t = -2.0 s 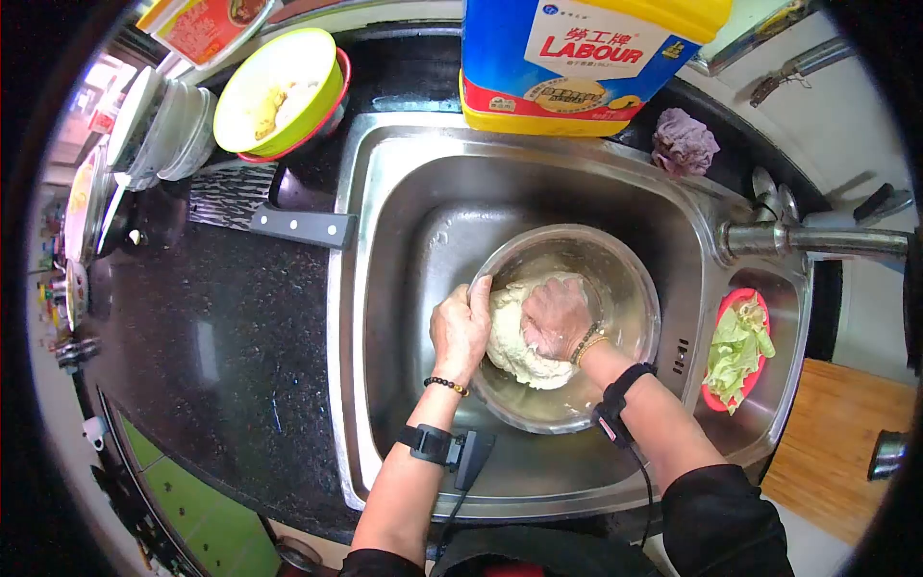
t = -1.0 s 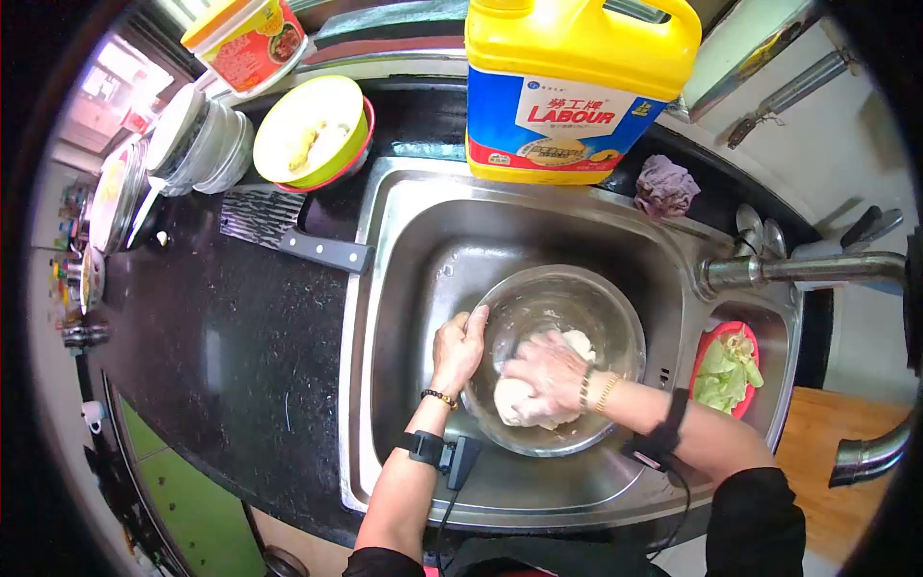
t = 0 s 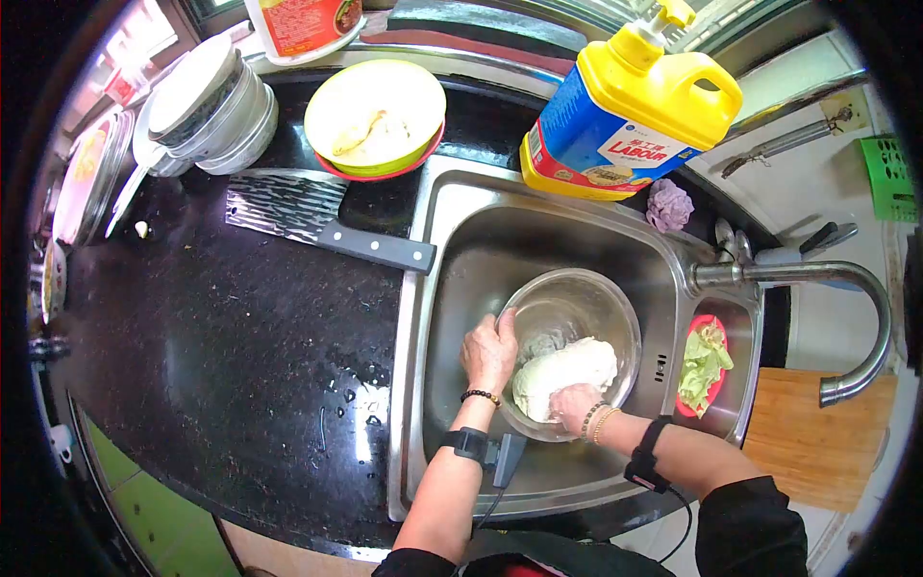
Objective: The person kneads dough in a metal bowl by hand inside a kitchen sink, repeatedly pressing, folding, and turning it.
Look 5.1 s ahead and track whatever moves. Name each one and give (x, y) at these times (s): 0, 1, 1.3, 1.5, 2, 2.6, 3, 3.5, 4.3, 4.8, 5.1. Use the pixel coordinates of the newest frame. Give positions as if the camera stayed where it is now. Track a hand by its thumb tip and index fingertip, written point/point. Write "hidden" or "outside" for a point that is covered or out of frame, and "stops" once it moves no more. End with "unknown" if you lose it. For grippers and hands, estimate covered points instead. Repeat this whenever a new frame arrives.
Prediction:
white dough ball: (562, 376) (551, 381) (555, 383) (555, 381) (554, 382) (571, 388) (568, 385) (548, 366) (539, 333) stops
right hand: (560, 414)/(561, 410) (545, 330)/(553, 324) (535, 353)/(534, 344) (532, 358)/(527, 352) (527, 354)/(520, 349) (565, 416)/(564, 399) (564, 410)/(563, 396) (565, 355)/(580, 344) (559, 374)/(564, 373) (563, 342)/(560, 330) (556, 350)/(552, 343)

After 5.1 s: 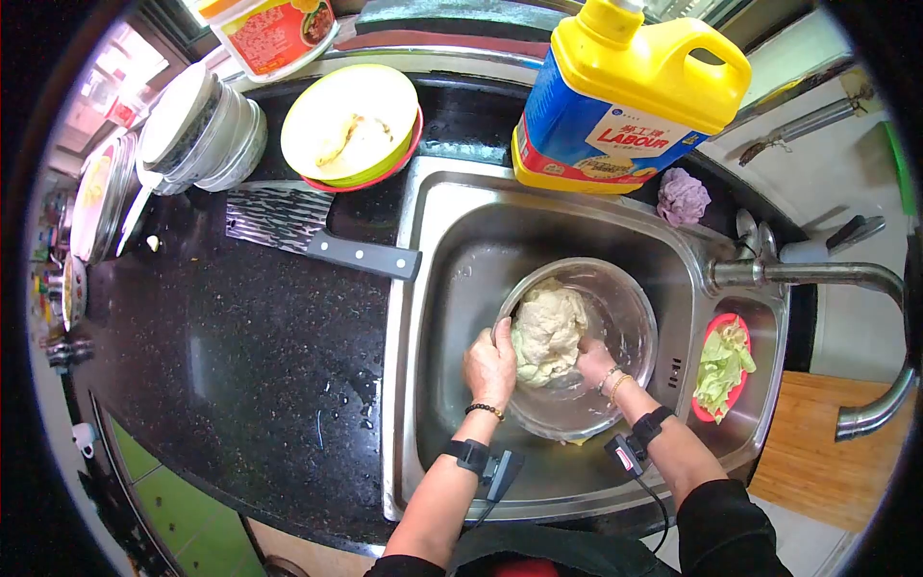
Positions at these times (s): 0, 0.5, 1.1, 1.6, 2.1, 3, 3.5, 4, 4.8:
white dough ball: (549, 333) (544, 334) (571, 367) (553, 380) (552, 368) (562, 385) (567, 386) (564, 396) (556, 362)
left hand: (505, 320)/(501, 341) (505, 319)/(498, 339) (504, 319)/(498, 341) (503, 316)/(493, 337) (504, 317)/(494, 338) (491, 349)/(486, 363) (495, 341)/(484, 361) (494, 339)/(489, 358) (498, 336)/(497, 353)
right hand: (568, 350)/(565, 342) (550, 318)/(569, 282) (604, 399)/(623, 372) (540, 429)/(558, 422) (540, 411)/(555, 400) (550, 367)/(571, 356) (549, 375)/(554, 342) (556, 425)/(558, 406) (514, 379)/(525, 359)

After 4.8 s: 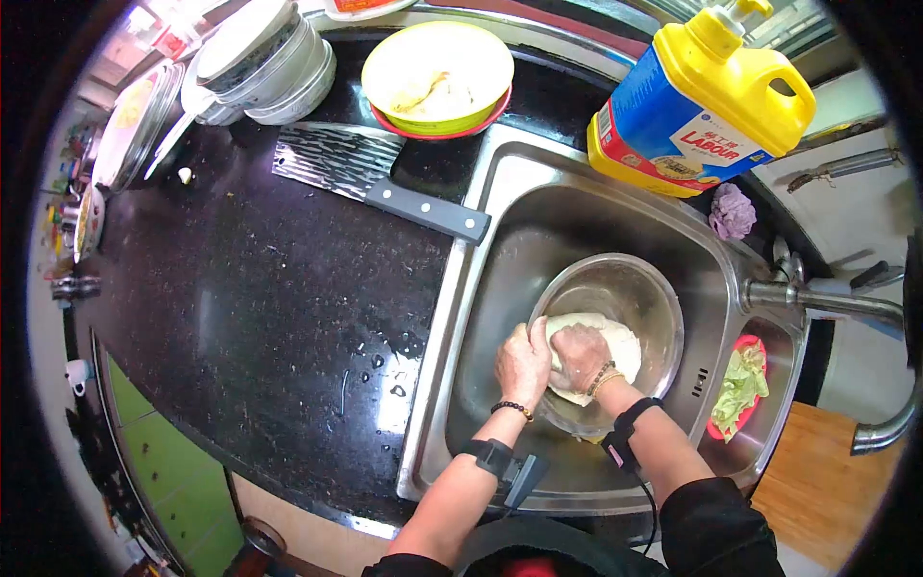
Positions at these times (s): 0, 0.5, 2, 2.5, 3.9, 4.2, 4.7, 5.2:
white dough ball: (594, 353) (589, 362) (600, 352) (605, 324) (626, 375) stops
metal mixing bowl: (603, 346) (608, 347) (606, 349) (614, 331) (606, 363) stops
right hand: (546, 367)/(560, 348) (560, 343)/(579, 308) (610, 377)/(610, 364) (607, 336)/(612, 328) (625, 395)/(642, 373) (610, 386)/(617, 368) (577, 351)/(583, 343) (556, 391)/(560, 388)

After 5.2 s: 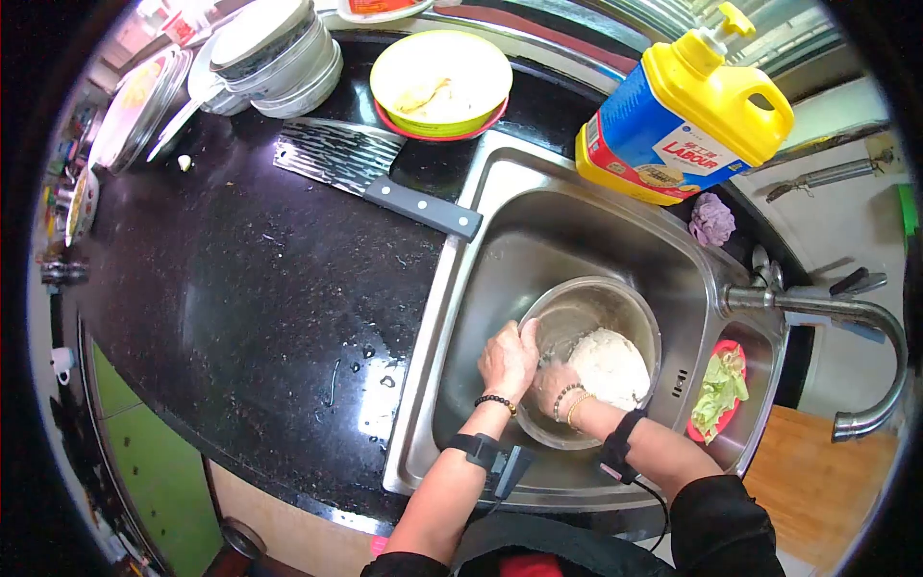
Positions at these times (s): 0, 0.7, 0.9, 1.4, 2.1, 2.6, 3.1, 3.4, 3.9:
white dough ball: (607, 371) (607, 371) (607, 368) (597, 350) (575, 378) (571, 366) (570, 371) (586, 369) (589, 362)
right hand: (538, 391)/(542, 388) (547, 402)/(550, 399) (562, 407)/(558, 387) (599, 341)/(612, 327) (588, 385)/(596, 382) (533, 364)/(533, 366) (556, 357)/(570, 323) (579, 396)/(594, 352) (569, 393)/(574, 367)

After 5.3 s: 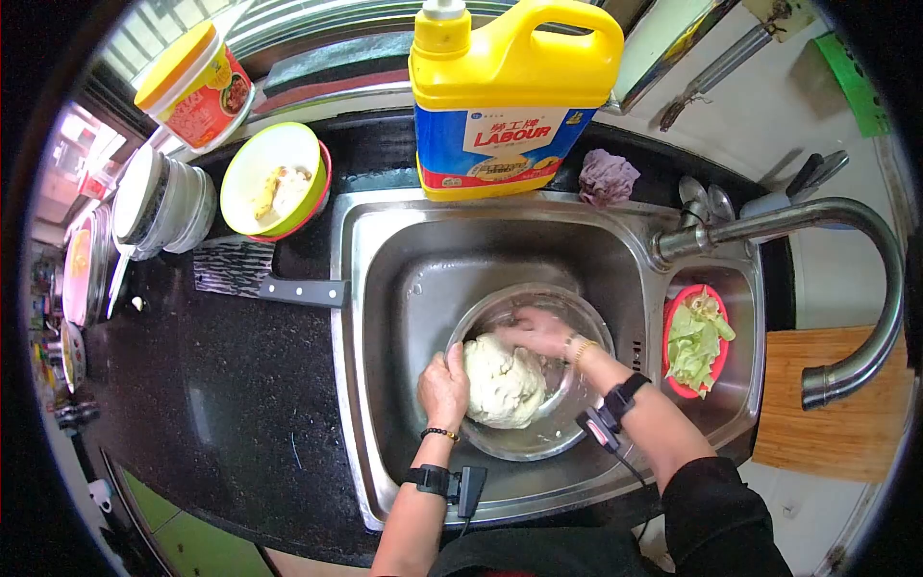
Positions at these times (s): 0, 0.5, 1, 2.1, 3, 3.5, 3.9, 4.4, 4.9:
white dough ball: (502, 381) (536, 395) (528, 409) (527, 392) (529, 390) (530, 376) (529, 369) (535, 362) (525, 378)
right hand: (500, 332)/(513, 323) (552, 397)/(566, 364) (551, 431)/(562, 409) (510, 352)/(521, 338) (514, 389)/(526, 387) (504, 363)/(516, 362) (495, 347)/(507, 344) (505, 419)/(494, 389) (525, 385)/(512, 357)

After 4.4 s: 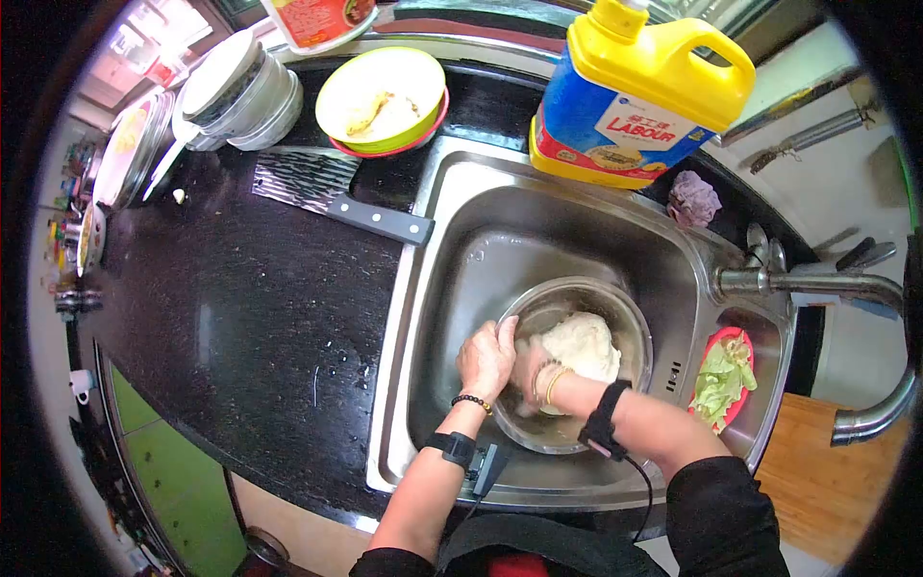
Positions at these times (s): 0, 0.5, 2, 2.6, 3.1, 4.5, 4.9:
white dough ball: (577, 358) (571, 369) (568, 359) (564, 365) (556, 405) (559, 372) (551, 387)
right hand: (533, 406)/(528, 374) (569, 376)/(564, 346) (533, 333)/(543, 333) (547, 326)/(567, 315) (564, 420)/(589, 399) (528, 380)/(529, 383) (530, 370)/(545, 345)

